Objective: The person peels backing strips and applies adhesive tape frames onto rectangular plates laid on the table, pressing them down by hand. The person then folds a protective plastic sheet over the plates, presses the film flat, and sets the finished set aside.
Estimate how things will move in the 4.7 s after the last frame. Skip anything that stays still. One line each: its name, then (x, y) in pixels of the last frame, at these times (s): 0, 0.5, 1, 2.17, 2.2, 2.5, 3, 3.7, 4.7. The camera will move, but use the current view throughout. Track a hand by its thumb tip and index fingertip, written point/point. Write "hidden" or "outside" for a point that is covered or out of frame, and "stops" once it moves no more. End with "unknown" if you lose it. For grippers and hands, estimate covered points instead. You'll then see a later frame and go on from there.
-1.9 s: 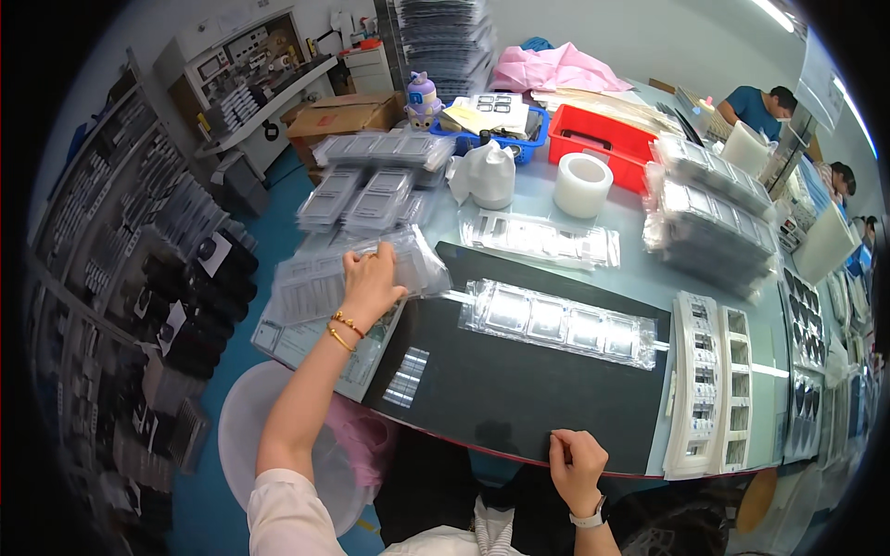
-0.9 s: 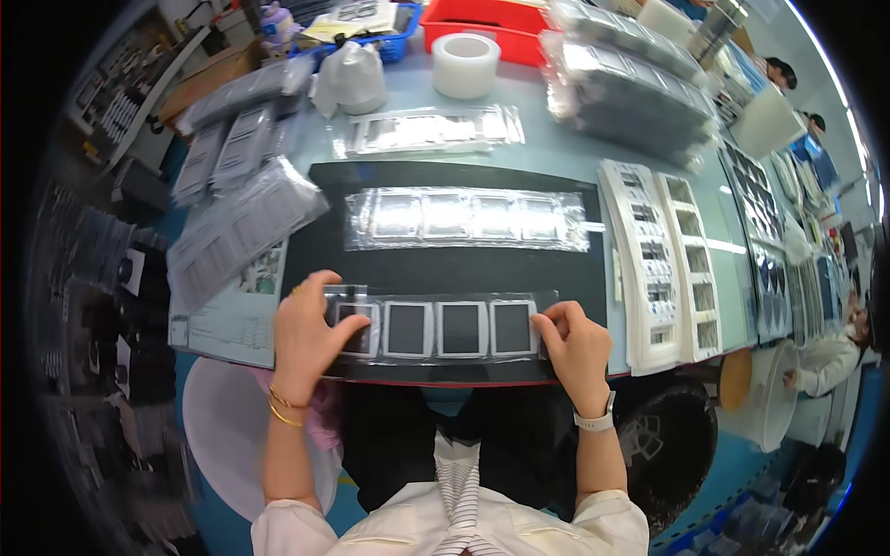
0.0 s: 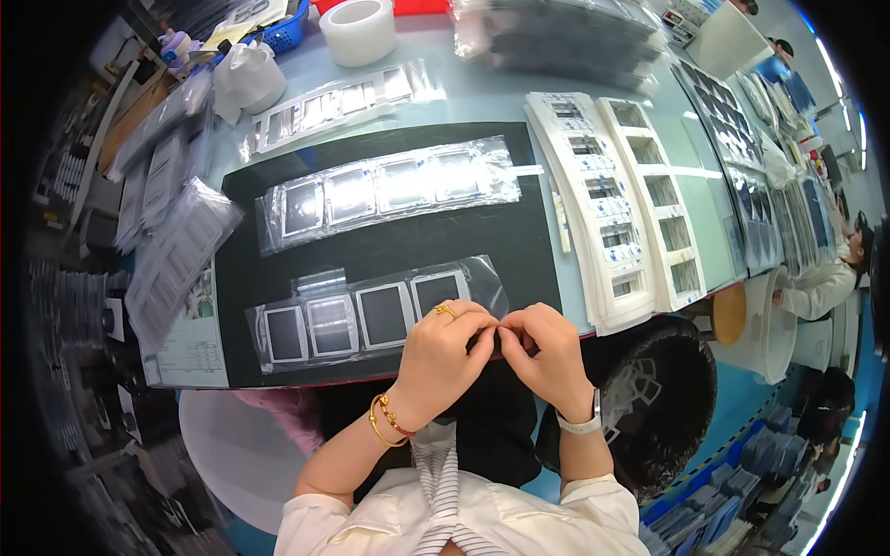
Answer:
white backing sheet with rectangular cutouts: (601, 206) (601, 206) (601, 206) (601, 206) (588, 185) (604, 178) (418, 312) (415, 438) (372, 438)
left hand: (488, 331)/(488, 326) (468, 315)/(468, 311) (396, 292)/(406, 287) (138, 395)/(140, 375) (134, 402)/(133, 380) (125, 391)/(122, 367) (228, 464)/(167, 357) (440, 417)/(438, 418) (428, 425)/(428, 417)
right hand: (504, 332)/(506, 327) (510, 324)/(516, 326) (512, 286)/(524, 288) (563, 273)/(570, 258) (582, 260)/(590, 247) (618, 236)/(623, 237) (583, 405)/(584, 399) (506, 297)/(494, 266) (444, 421)/(434, 409)

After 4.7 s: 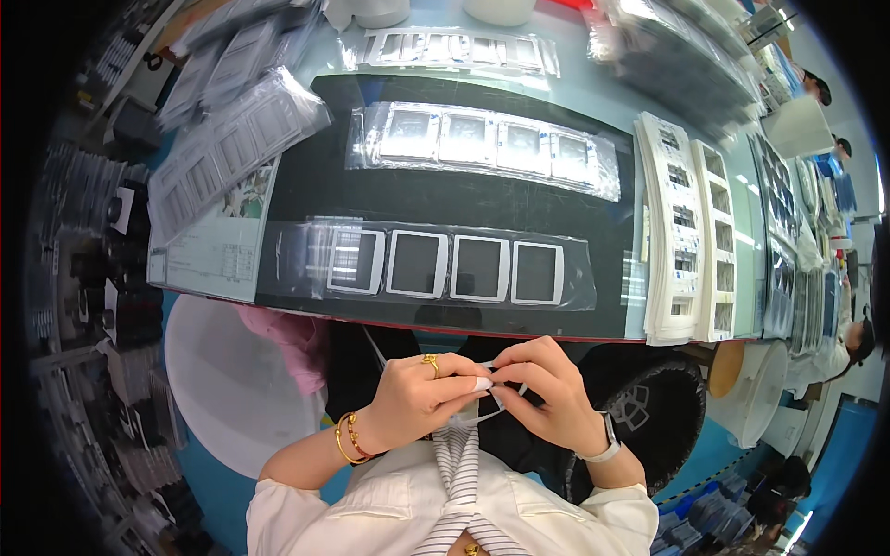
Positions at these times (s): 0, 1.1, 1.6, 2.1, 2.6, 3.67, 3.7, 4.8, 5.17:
white backing sheet with rectangular cutouts: (438, 393) (439, 390) (457, 384) (469, 361) (470, 360) (486, 355) (486, 355) (498, 361) (461, 344)
adhesive tape frame with blue print: hidden (486, 387) (519, 404) (539, 277) stops
left hand: (478, 392)/(482, 383) (475, 405)/(479, 387) (464, 351)/(470, 364) (499, 333)/(504, 317) (498, 333)/(505, 313) (500, 330)/(514, 307) (500, 330)/(514, 307) (530, 332)/(544, 313) (499, 305)/(507, 276)
right hand: (496, 390)/(496, 376) (494, 389)/(497, 374) (547, 393)/(552, 386) (569, 266)/(573, 264) (565, 268)/(570, 265) (561, 268)/(566, 264) (561, 268)/(566, 264) (565, 263)/(569, 257) (562, 261)/(567, 256)

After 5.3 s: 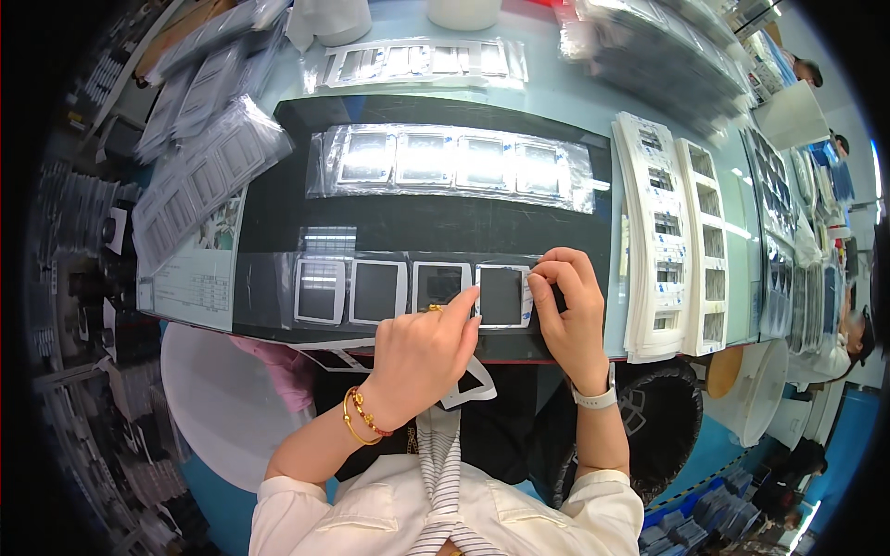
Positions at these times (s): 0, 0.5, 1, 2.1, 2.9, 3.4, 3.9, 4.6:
white backing sheet with rectangular cutouts: (413, 371) (391, 362) (384, 359) (393, 437) (376, 398) (377, 397) (382, 400) (401, 400)
adhesive tape frame with blue print: hidden hidden hidden (419, 420) (440, 299) stops
left hand: (470, 323)/(475, 291) (467, 310)/(473, 282) (474, 317)/(476, 291) (424, 395)/(427, 391) (419, 350)/(421, 338) (419, 348)/(421, 335) (420, 345)/(420, 335) (433, 343)/(439, 332)
right hand: (532, 279)/(537, 275) (545, 287)/(539, 264) (531, 286)/(514, 262) (452, 410)/(445, 401) (488, 269)/(488, 268) (486, 271)/(488, 270) stops

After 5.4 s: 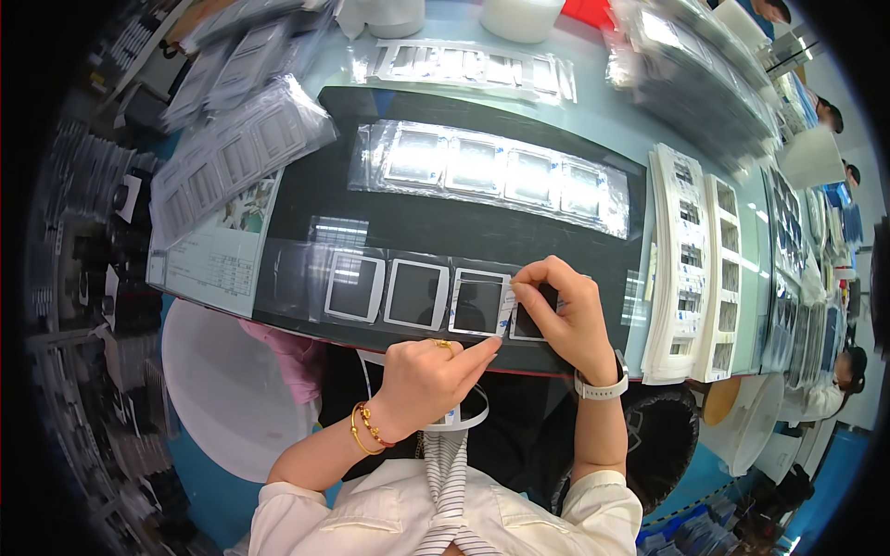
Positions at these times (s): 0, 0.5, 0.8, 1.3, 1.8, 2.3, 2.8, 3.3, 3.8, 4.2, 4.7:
white backing sheet with rectangular cutouts: (427, 400) (428, 403) (422, 397) (409, 375) (412, 369) (406, 383) (364, 411) (378, 431) (380, 435) (377, 434) (371, 421)
white cloth: (382, 17) (382, 17) (382, 17) (382, 17) (382, 17) (382, 17) (396, 8) (732, 62) (520, 342) (535, 388) (545, 212)
left hand: (482, 357)/(492, 341) (473, 355)/(475, 337) (446, 337)/(449, 318) (456, 302)/(460, 271) (445, 301)/(462, 271) (476, 343)/(482, 312) (353, 388)/(356, 379) (384, 405)/(384, 395) (403, 405)/(401, 393) (400, 403)/(398, 392) (396, 393)/(395, 382)
right hand: (517, 290)/(519, 284) (520, 283)/(522, 274) (518, 281)/(522, 273) (516, 278)/(520, 273) (539, 298)/(524, 273) (548, 247)/(537, 223) outside/(437, 2) (821, 183)/(859, 185) (500, 340)/(499, 329) (472, 437)/(461, 425) (586, 162)/(587, 149)

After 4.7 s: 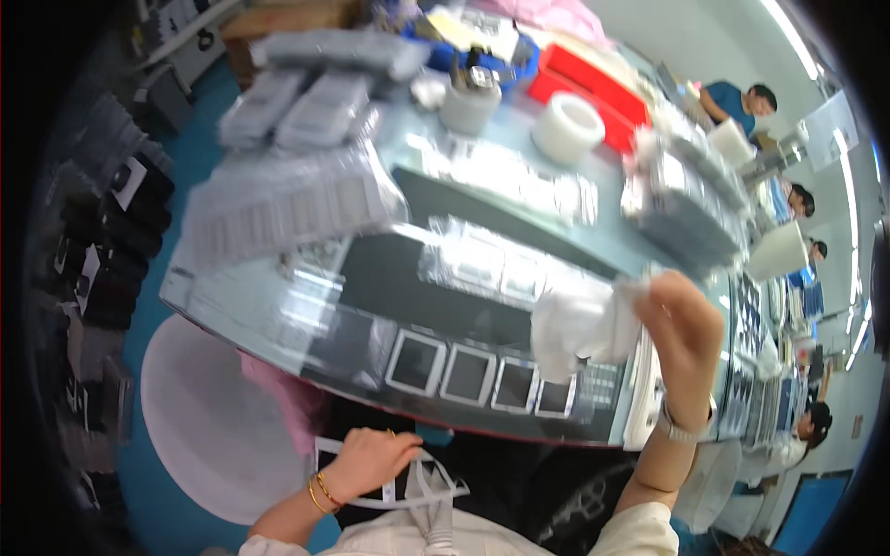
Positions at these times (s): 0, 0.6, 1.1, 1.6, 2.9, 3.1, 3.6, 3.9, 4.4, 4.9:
white backing sheet with rectangular cutouts: (391, 478) (378, 469) (450, 489) (440, 485) (412, 455) (412, 455) (411, 455) (415, 455) (431, 463) (409, 467)
adhesive tape frame with blue print: hidden hidden hidden (457, 482) (469, 377) stops
white cloth: (581, 324) (463, 108) stops
left hand: (417, 454)/(415, 444) (395, 437)/(392, 429) (472, 483)/(467, 431) (459, 476)/(454, 464) (435, 415)/(439, 404) (435, 413)/(439, 403) (436, 413)/(439, 403) (439, 413)/(443, 402) (468, 422)/(473, 409) (468, 421)/(477, 409)
right hand: (630, 305)/(632, 297) (545, 79)/(563, 65) (482, 464)/(478, 426) (476, 465)/(476, 454) (504, 365)/(506, 362) (503, 366)/(507, 362) (502, 366)/(506, 362) (501, 367)/(504, 362) (501, 368)/(502, 364) (500, 361)/(504, 356)

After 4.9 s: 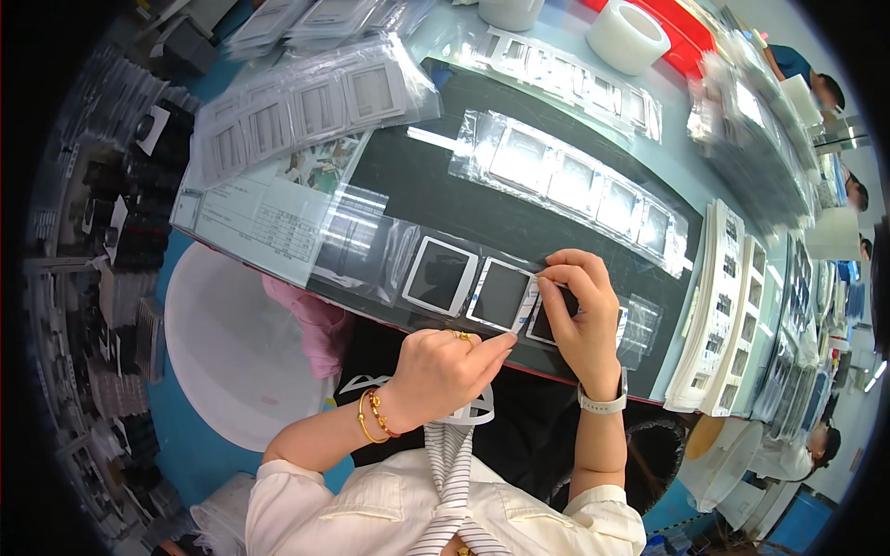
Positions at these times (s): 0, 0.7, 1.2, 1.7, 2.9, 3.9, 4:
white backing sheet with rectangular cutouts: (424, 400) (429, 399) (428, 400) (429, 401) (420, 389) (405, 364) (405, 364)
adhesive tape frame with blue print: hidden hidden hidden hidden (443, 387) (451, 277) (451, 277)
left hand: (498, 351)/(509, 338) (500, 353)/(508, 339) (497, 354)/(508, 341) (499, 354)/(508, 338) (437, 374)/(440, 366) (412, 324)/(417, 310) (413, 323)/(417, 310)
right hand: (543, 284)/(547, 278) (538, 278)/(545, 273) (555, 303)/(542, 277) (539, 352)/(526, 327) (458, 390)/(451, 380) (494, 265)/(498, 264) (494, 265)/(498, 264)

